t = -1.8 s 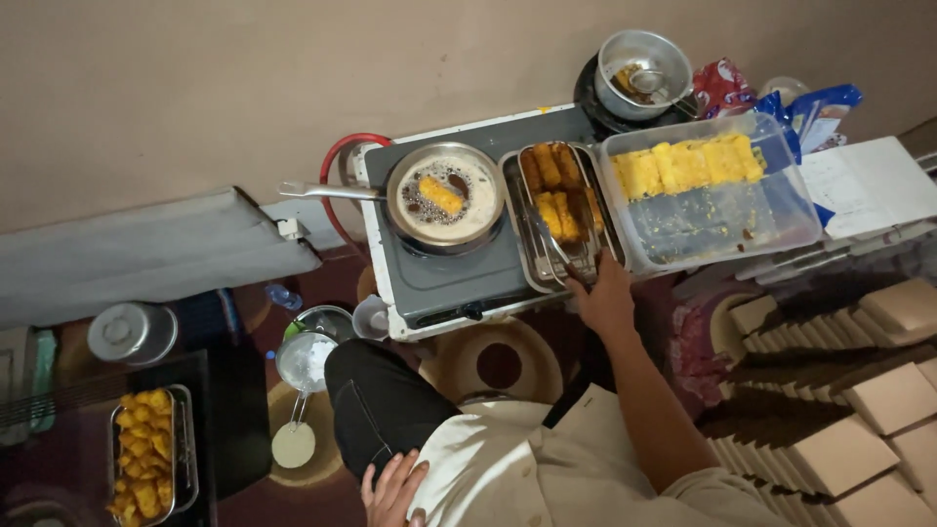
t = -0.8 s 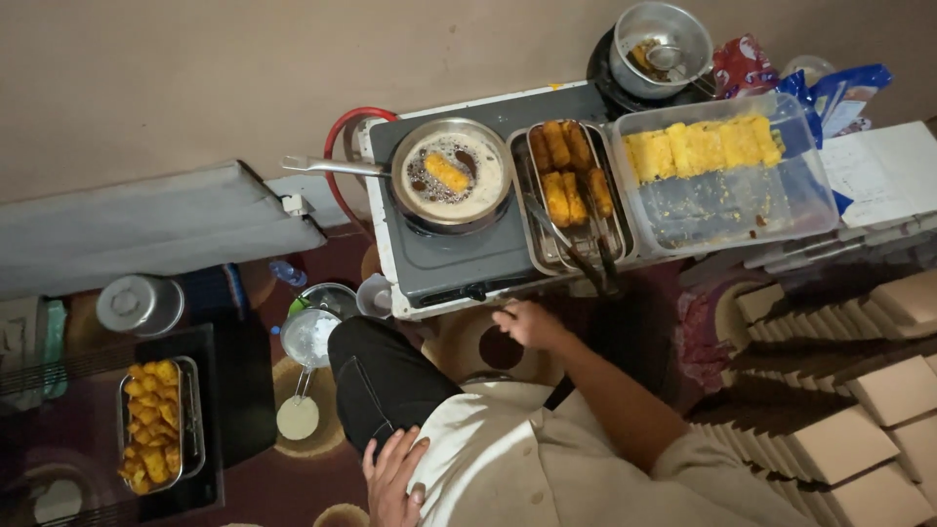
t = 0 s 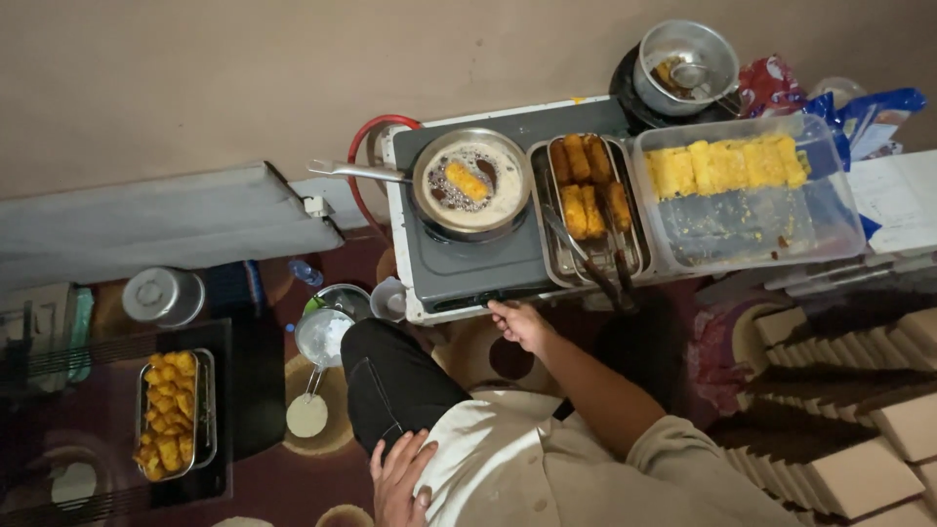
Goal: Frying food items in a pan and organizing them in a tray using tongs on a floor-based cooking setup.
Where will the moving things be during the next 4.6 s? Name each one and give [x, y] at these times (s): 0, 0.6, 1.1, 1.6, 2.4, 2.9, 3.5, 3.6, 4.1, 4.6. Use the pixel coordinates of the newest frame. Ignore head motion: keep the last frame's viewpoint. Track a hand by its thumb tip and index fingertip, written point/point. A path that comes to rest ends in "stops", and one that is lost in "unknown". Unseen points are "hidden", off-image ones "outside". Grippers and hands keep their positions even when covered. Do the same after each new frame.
right hand: [487, 303]/[494, 315] [495, 360]/[503, 359] [493, 351]/[499, 342] stops

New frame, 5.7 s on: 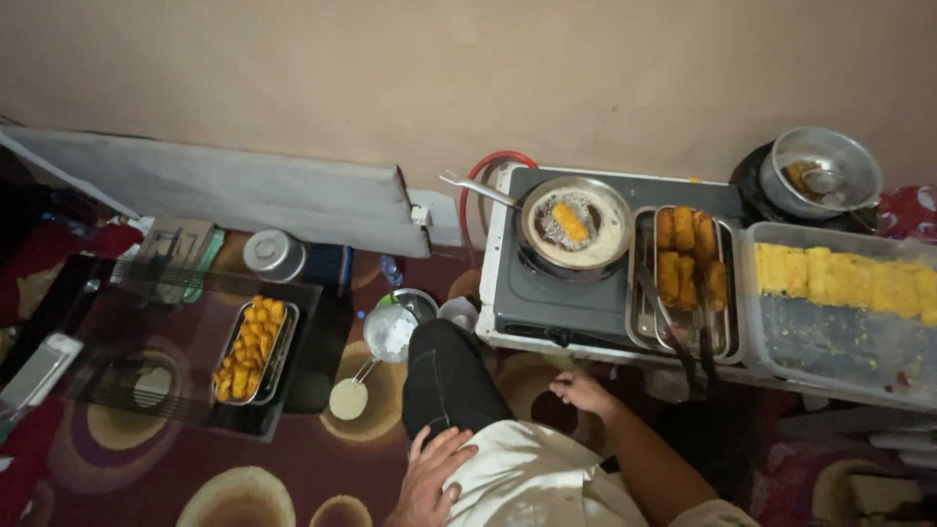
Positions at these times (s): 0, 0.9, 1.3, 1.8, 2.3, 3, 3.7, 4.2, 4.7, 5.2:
metal tongs with dark handles: [684, 334] [684, 334] [684, 334] [684, 334] [684, 334] [684, 334] [684, 334] [684, 334] [676, 322] [709, 289]
right hand: [549, 385]/[552, 385] [551, 386]/[553, 384] [550, 385]/[552, 386] [551, 385]/[553, 385] [549, 384]/[553, 381] [550, 386]/[554, 382] [550, 386]/[554, 388] [589, 365]/[589, 349] [664, 344]/[702, 326] [705, 335]/[752, 312]

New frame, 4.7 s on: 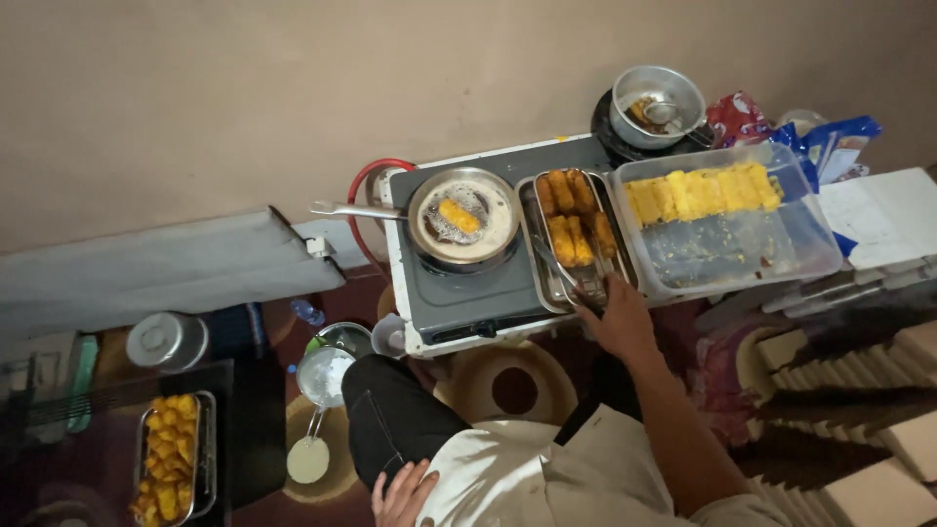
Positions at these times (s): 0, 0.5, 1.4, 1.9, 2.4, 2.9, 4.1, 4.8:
metal tongs with dark handles: [583, 281] [600, 243] [488, 228] [484, 221] [490, 224] [496, 217] [486, 219] [488, 221]
right hand: [577, 307]/[604, 278] [607, 289]/[640, 254] [499, 251]/[507, 236] [500, 241]/[509, 227] [509, 245]/[510, 239] [516, 239]/[529, 231] [500, 239]/[513, 230] [509, 243]/[511, 219]

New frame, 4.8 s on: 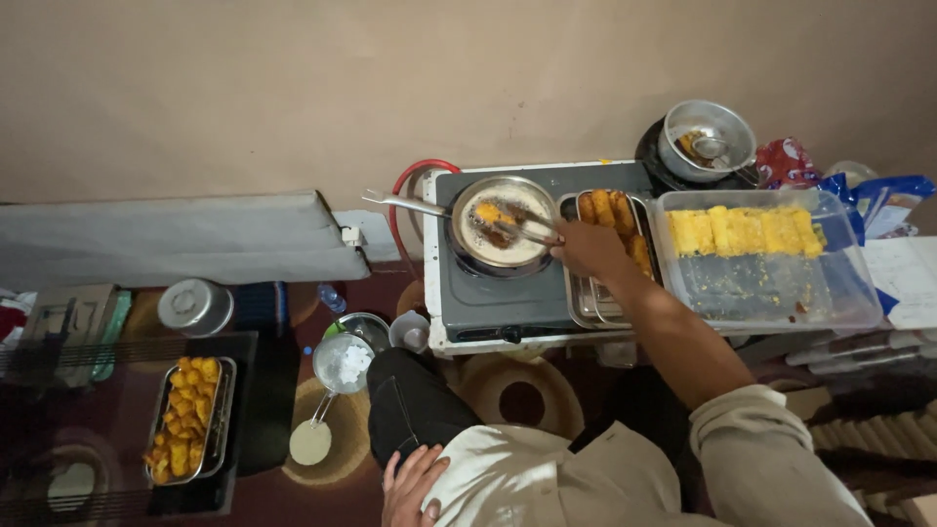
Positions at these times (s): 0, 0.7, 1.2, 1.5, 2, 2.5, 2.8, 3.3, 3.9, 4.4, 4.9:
metal tongs with dark handles: [530, 227] [526, 233] [541, 221] [593, 241] [622, 286] [622, 290] [621, 292] [629, 286] [642, 285] [655, 287] [642, 288]
yellow breaded roll: [495, 215] [500, 221] [514, 229] stops
left hand: [437, 504]/[449, 461] [437, 503]/[449, 461] [437, 502]/[448, 461] [439, 500]/[447, 460] [436, 472]/[443, 460] [432, 473]/[441, 463] [433, 474]/[442, 464] [435, 482]/[441, 464] [446, 501]/[441, 462] stops
right hand: [550, 249]/[553, 227] [538, 249]/[545, 239] [557, 246]/[570, 236] [598, 272]/[619, 247] [627, 320]/[660, 296] [626, 318]/[662, 299] [625, 316]/[665, 301] [642, 313]/[674, 299] [650, 308]/[676, 298] [659, 313]/[681, 299] [654, 318]/[675, 300]

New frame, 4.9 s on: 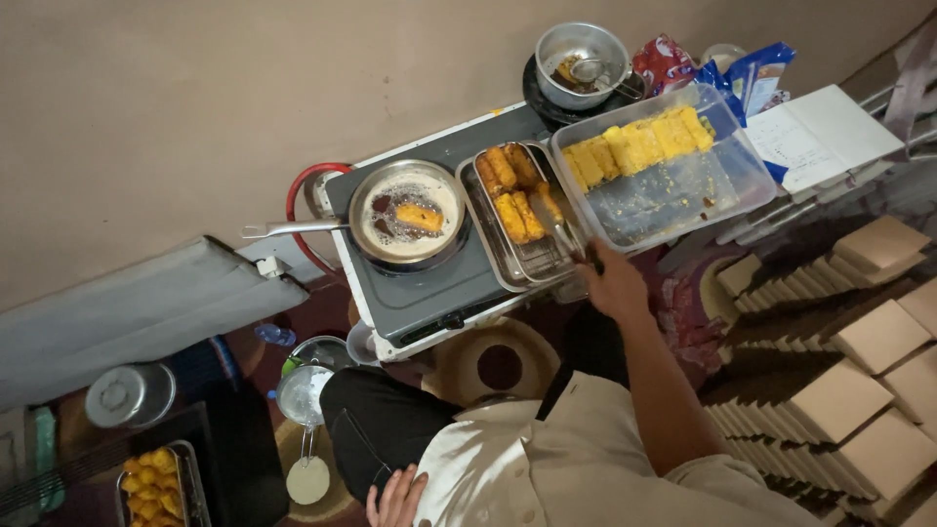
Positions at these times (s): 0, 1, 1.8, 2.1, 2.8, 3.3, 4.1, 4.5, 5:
metal tongs with dark handles: [565, 233] [551, 239] [547, 243] stops
left hand: [434, 509]/[427, 472] [439, 506]/[428, 473] [437, 525]/[433, 477] outside/[430, 478] stops
right hand: [578, 265]/[594, 239] [563, 269]/[588, 236] [556, 275]/[578, 233] [551, 281]/[571, 240] [475, 387]/[469, 380] [477, 394]/[472, 388] stops

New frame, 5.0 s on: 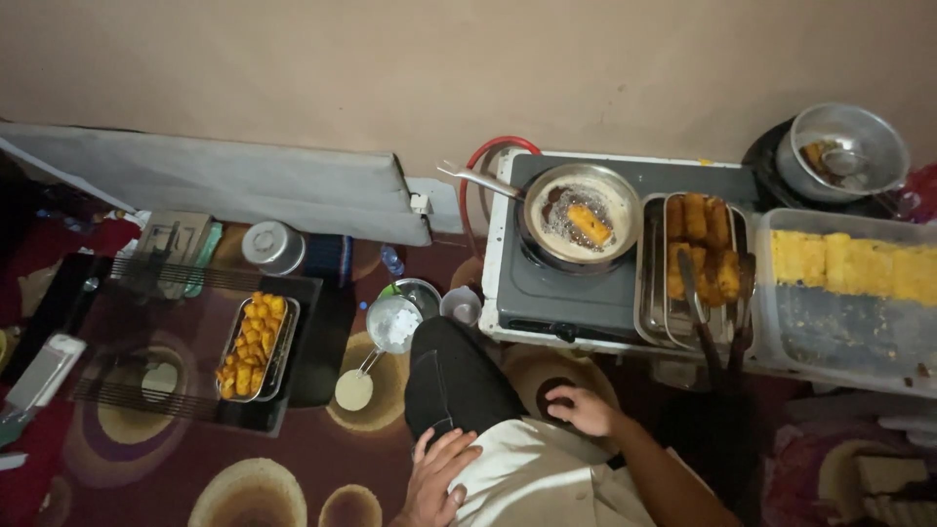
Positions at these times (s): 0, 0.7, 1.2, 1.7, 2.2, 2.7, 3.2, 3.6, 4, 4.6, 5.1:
metal tongs with dark handles: [722, 318] [722, 318] [722, 318] [722, 318] [722, 318] [722, 318] [722, 318] [722, 318] [709, 309] [706, 274] [623, 242]
left hand: [461, 486]/[482, 449] [462, 487]/[481, 449] [462, 487]/[481, 449] [462, 487]/[481, 450] [461, 484]/[481, 447] [461, 488]/[478, 450] [462, 486]/[475, 447] [461, 452]/[469, 447] stops
right hand: [551, 407]/[545, 398] [551, 407]/[546, 399] [552, 408]/[547, 399] [551, 409]/[547, 400] [550, 407]/[546, 399] [548, 408]/[545, 398] [547, 408]/[544, 397] [688, 345]/[702, 327] [696, 347]/[743, 323] [711, 330]/[743, 297] [659, 277]/[647, 241]

